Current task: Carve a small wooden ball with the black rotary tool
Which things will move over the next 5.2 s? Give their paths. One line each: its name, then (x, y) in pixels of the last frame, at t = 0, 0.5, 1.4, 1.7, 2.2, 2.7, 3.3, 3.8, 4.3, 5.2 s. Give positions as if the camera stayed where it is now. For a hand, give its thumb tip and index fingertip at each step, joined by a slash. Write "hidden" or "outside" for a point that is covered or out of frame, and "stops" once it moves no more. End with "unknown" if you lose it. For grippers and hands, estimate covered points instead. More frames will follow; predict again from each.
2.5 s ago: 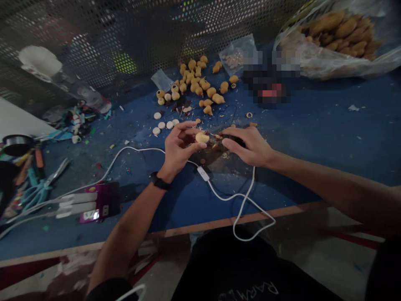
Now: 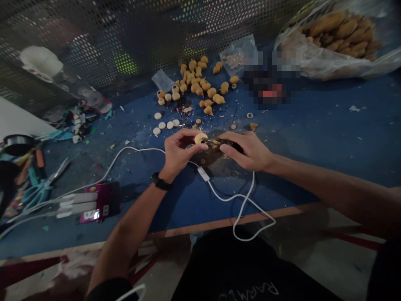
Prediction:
left hand: (210, 148)/(201, 136) (209, 147)/(197, 137) (211, 145)/(198, 137) (210, 144)/(197, 136) (211, 146)/(201, 135) (209, 146)/(202, 132) (210, 146)/(204, 135) (209, 144)/(200, 133) (208, 144)/(201, 131) (209, 144)/(196, 128)
right hand: (220, 147)/(215, 144) (220, 146)/(215, 144) (220, 146)/(215, 144) (219, 146)/(215, 144) (222, 139)/(220, 142) (223, 139)/(220, 143) (223, 139)/(220, 143) (223, 140)/(220, 144) (222, 142)/(218, 144) (221, 144)/(217, 144)

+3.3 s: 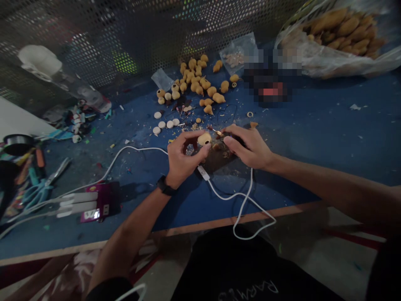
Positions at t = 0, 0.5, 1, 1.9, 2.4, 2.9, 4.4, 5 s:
left hand: (210, 145)/(204, 134) (209, 143)/(200, 133) (208, 143)/(201, 130) (209, 143)/(195, 127) (209, 143)/(195, 127) (209, 143)/(195, 128) (208, 142)/(195, 129) (207, 142)/(200, 131)

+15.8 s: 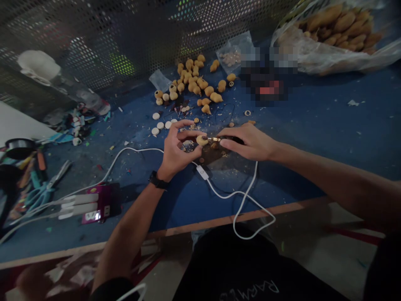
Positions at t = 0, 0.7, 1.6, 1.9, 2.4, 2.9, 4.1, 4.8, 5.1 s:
left hand: (207, 148)/(194, 125) (207, 147)/(193, 125) (206, 147)/(192, 125) (206, 146)/(193, 125) (206, 146)/(193, 125) (201, 145)/(202, 135) stops

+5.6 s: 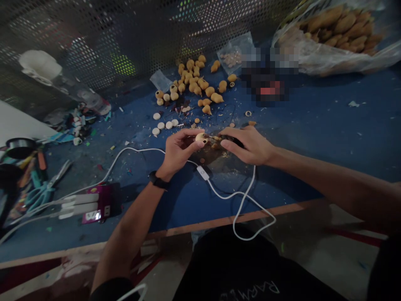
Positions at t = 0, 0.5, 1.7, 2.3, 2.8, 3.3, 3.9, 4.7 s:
small pale wooden ball: (201, 140) (202, 140) (207, 146) (213, 144) (208, 144) (196, 140) stops
black rotary tool with white cord: (232, 141) (233, 141) (233, 141) (235, 136) (234, 134) (227, 149) stops
left hand: (205, 143)/(203, 133) (205, 145)/(203, 135) (216, 158)/(209, 140) (218, 158)/(214, 138) (216, 156)/(208, 137) (208, 149)/(193, 137) stops
right hand: (220, 143)/(217, 144) (221, 142)/(218, 143) (213, 149)/(219, 146) (214, 146)/(217, 143) (218, 137)/(218, 142) (216, 145)/(218, 156) (215, 143)/(225, 156) (214, 145)/(224, 157)

